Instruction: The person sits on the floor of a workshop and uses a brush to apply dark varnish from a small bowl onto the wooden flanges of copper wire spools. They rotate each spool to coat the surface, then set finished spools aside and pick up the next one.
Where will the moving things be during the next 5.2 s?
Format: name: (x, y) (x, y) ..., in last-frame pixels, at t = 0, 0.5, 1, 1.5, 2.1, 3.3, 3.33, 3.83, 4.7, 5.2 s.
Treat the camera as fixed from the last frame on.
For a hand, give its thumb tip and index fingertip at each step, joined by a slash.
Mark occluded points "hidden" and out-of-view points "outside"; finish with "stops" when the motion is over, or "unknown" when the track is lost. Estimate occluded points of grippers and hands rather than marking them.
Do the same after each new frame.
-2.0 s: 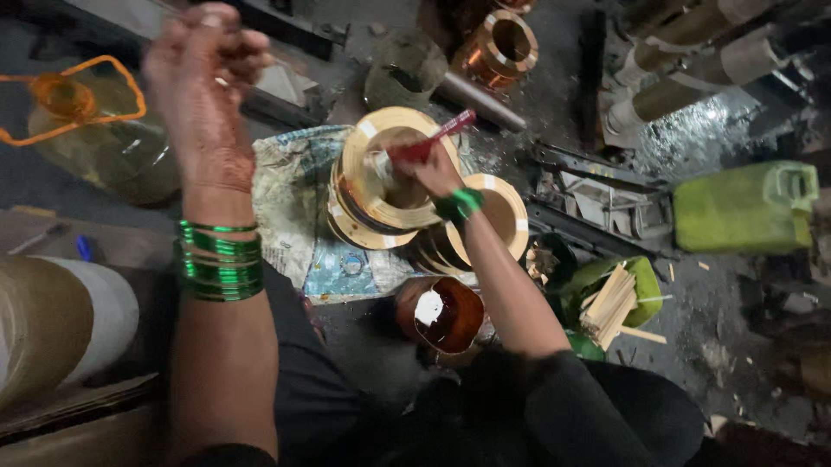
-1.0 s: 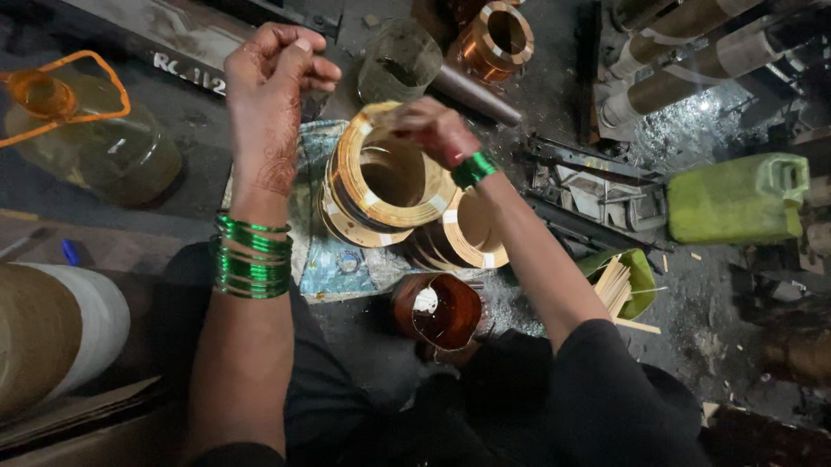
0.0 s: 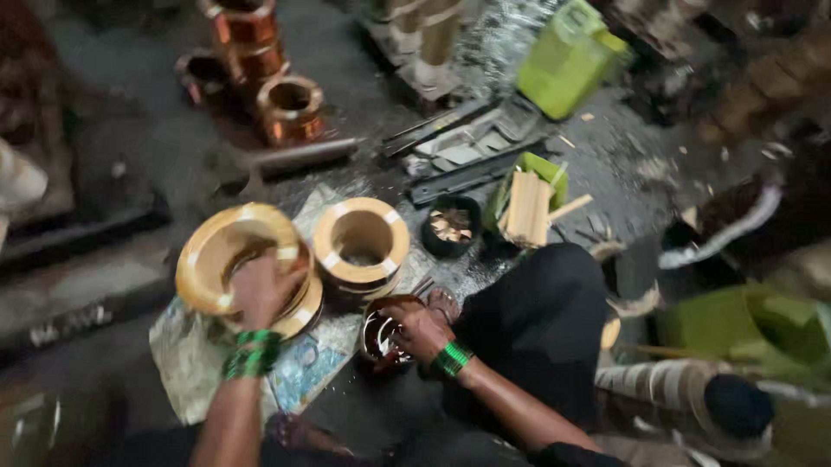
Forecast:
red-handled paintbrush: (390, 348) hidden hidden hidden hidden (379, 348) (383, 344) (365, 302) (453, 171) (404, 272)
copper wire spool with tan flanges: (243, 259) (486, 232) (682, 215) (611, 270) (595, 277) (598, 264) stops
copper wire spool with tan flanges: (293, 309) (293, 309) (293, 309) (293, 309) (293, 309) (250, 269) (249, 269) (231, 268) (379, 215) (371, 214)
left hand: (306, 269)/(282, 264) (401, 179)/(408, 175) (623, 150)/(627, 152) (565, 228)/(569, 223) (553, 200)/(525, 182) (300, 292)/(278, 263) (300, 291)/(279, 263) (262, 248)/(252, 239) (331, 196)/(378, 199) (283, 207)/(302, 205)
right hand: (393, 339)/(384, 308) (567, 368)/(604, 312) (748, 253)/(794, 236) (666, 303)/(684, 285) (694, 302)/(737, 297) (380, 346)/(368, 340) (378, 344)/(367, 337) (350, 320)/(350, 313) (423, 196)/(427, 176) (393, 266)/(380, 255)

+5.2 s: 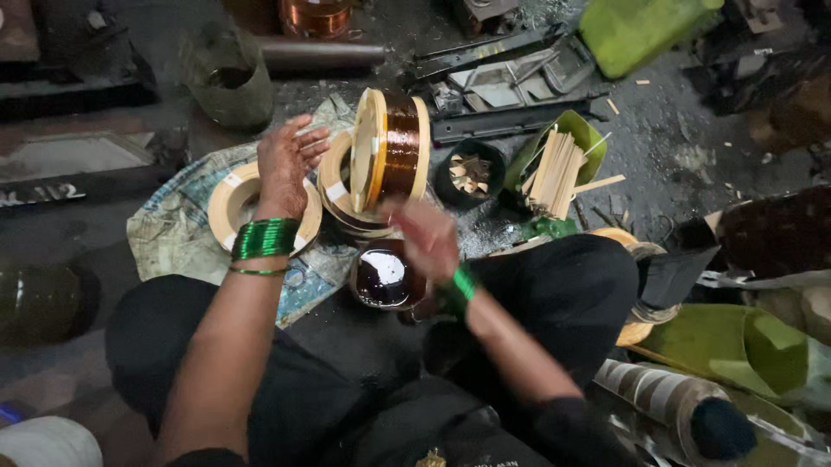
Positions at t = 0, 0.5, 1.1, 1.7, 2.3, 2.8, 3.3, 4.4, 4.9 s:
red-handled paintbrush: (413, 223) (424, 237) (428, 95) (445, 48) (449, 105) (377, 272) (436, 178) (470, 110) (440, 246)
copper wire spool with tan flanges: (391, 150) (395, 158) (390, 154) (394, 158) (390, 158) (393, 156) (397, 158) (394, 152) (369, 150)
left hand: (291, 118)/(312, 120) (362, 90)/(394, 120) (342, 125)/(399, 137) (353, 104)/(405, 128) (355, 123)/(415, 148) (299, 102)/(344, 120) (375, 84)/(412, 106) (341, 111)/(383, 139) (352, 109)/(365, 124)
right hand: (402, 214)/(391, 199) (425, 222)/(420, 209) (415, 113)/(412, 97) (432, 74)/(430, 46) (427, 122)/(430, 104) (390, 252)/(384, 239) (433, 159)/(437, 145) (453, 127)/(451, 117) (417, 264)/(417, 254)

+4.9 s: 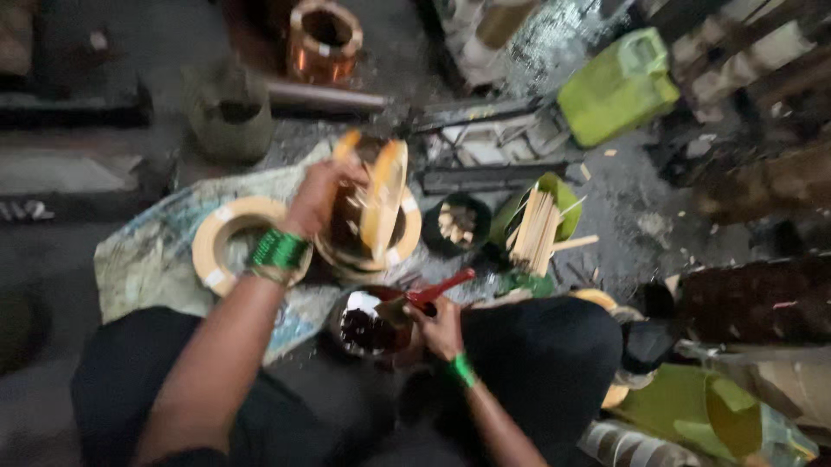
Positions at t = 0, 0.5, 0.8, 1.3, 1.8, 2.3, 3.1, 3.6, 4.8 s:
red-handled paintbrush: (426, 294) (415, 307) (427, 190) (414, 188) (433, 207) (381, 322) (503, 235) (361, 170) (448, 313)
copper wire spool with tan flanges: (367, 197) (342, 181) (341, 181) (343, 181) (341, 181) (373, 182) (360, 217) stops
copper wire spool with tan flanges: (247, 245) (247, 245) (247, 245) (247, 245) (247, 245) (247, 245) (253, 246) (255, 245) (418, 190)
left hand: (355, 157)/(364, 171) (286, 142)/(303, 148) (297, 142)/(315, 143) (295, 141)/(313, 147) (293, 140)/(313, 145) (409, 236)/(407, 185) (298, 273)/(282, 249) (299, 284)/(291, 265) (421, 189)/(427, 168)
right hand: (401, 312)/(402, 301) (399, 312)/(401, 303) (400, 200)/(400, 188) (398, 193)/(389, 184) (406, 210)/(411, 195) (381, 323)/(383, 304) (491, 237)/(489, 227) (360, 181)/(350, 172) (430, 311)/(429, 295)

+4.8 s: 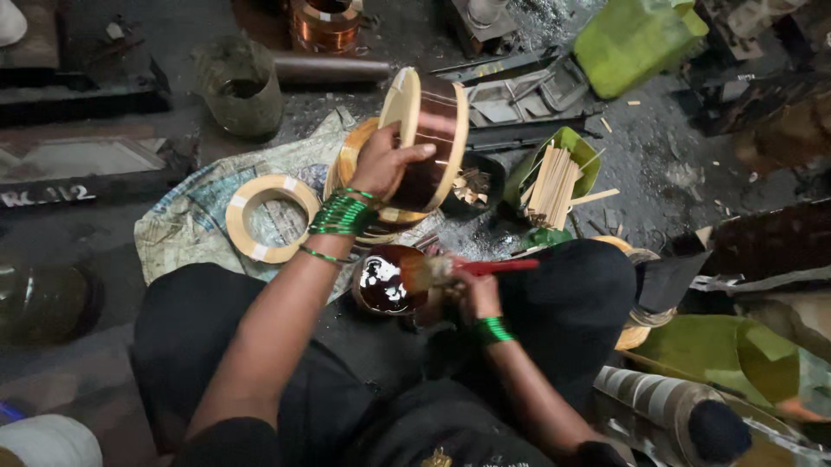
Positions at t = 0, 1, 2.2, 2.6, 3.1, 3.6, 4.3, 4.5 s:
red-handled paintbrush: (465, 270) (444, 227) (454, 232) (462, 140) (465, 246) (423, 218) (469, 196) (460, 246)
left hand: (427, 142)/(432, 122) (342, 113)/(353, 112) (372, 101)/(410, 127) (341, 46)/(363, 61) (407, 64)/(442, 98) (410, 144)/(415, 106) (390, 65)/(431, 87) (402, 68)/(450, 91)
right hand: (446, 268)/(446, 254) (435, 214)/(427, 200) (449, 213)/(441, 196) (448, 146)/(437, 133) (460, 235)/(451, 219) (422, 196)/(425, 186) (466, 167)/(462, 158) (459, 232)/(453, 224)

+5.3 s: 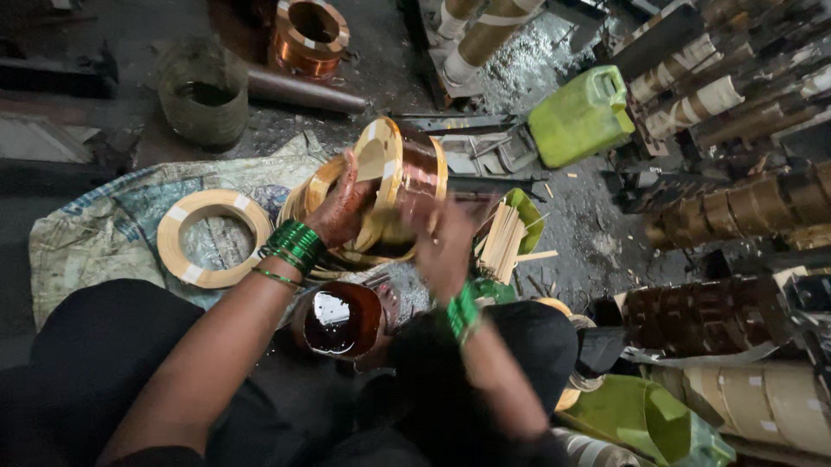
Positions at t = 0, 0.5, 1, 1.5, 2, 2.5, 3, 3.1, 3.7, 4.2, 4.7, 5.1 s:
red-handled paintbrush: (435, 221) (443, 197) (447, 242) (432, 144) (450, 165) (434, 250) (328, 333) (333, 330) (428, 194) (397, 169) (422, 152) (462, 251)
copper wire spool with tan flanges: (396, 185) (393, 194) (357, 181) (353, 182) (356, 180) (358, 179) (364, 188) stops
left hand: (370, 189)/(393, 161) (360, 140)/(401, 160) (313, 133)/(344, 136) (309, 133)/(336, 141) (310, 132)/(342, 133) (323, 133)/(351, 143) (388, 249)/(390, 219) (391, 255)/(388, 226) (213, 68)/(216, 65) (256, 95)/(238, 94) (297, 126)/(283, 126) (378, 266)/(373, 231)
right hand: (407, 210)/(409, 200) (431, 198)/(430, 185) (415, 253)/(428, 242) (393, 143)/(413, 144) (431, 160)/(434, 155) (409, 258)/(415, 252) (324, 330)/(320, 323) (326, 329)/(321, 322) (414, 212)/(415, 189) (380, 195)/(387, 178) (413, 159)/(413, 142) (445, 252)/(447, 230)

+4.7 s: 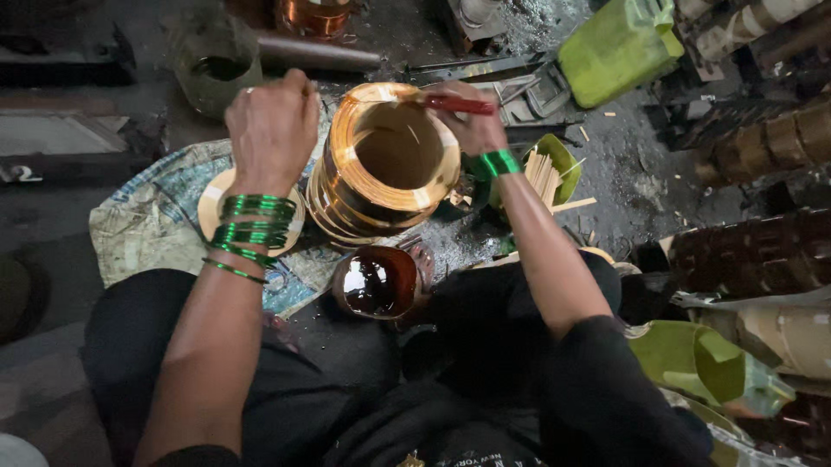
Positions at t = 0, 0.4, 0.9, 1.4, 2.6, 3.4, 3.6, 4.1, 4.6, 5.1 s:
red-handled paintbrush: (445, 102) (495, 204) (513, 218) (246, 268) (312, 243) (417, 270) (396, 269) (372, 282) (462, 272) (447, 151)
copper wire spool with tan flanges: (392, 149) (394, 147) (398, 147) (181, 164) (186, 211) (212, 213) stops
copper wire spool with tan flanges: (247, 214) (247, 214) (247, 214) (247, 214) (247, 214) (262, 182) (268, 179) (386, 166) (426, 148) (420, 148)
left hand: (314, 89)/(299, 90) (410, 228)/(402, 193) (424, 212)/(411, 188) (188, 135)/(181, 160) (232, 205)/(208, 215) (298, 195)/(288, 191) (265, 156)/(274, 155) (354, 121)/(370, 131) (392, 92)/(429, 116) (312, 96)/(354, 114)
right hand: (437, 112)/(435, 93) (478, 208)/(477, 185) (471, 242)/(465, 218) (243, 283)/(243, 253) (307, 265)/(307, 246) (409, 285)/(399, 271) (390, 280)/(387, 269) (353, 283)/(357, 272) (466, 273)/(456, 257) (438, 158)/(439, 137)

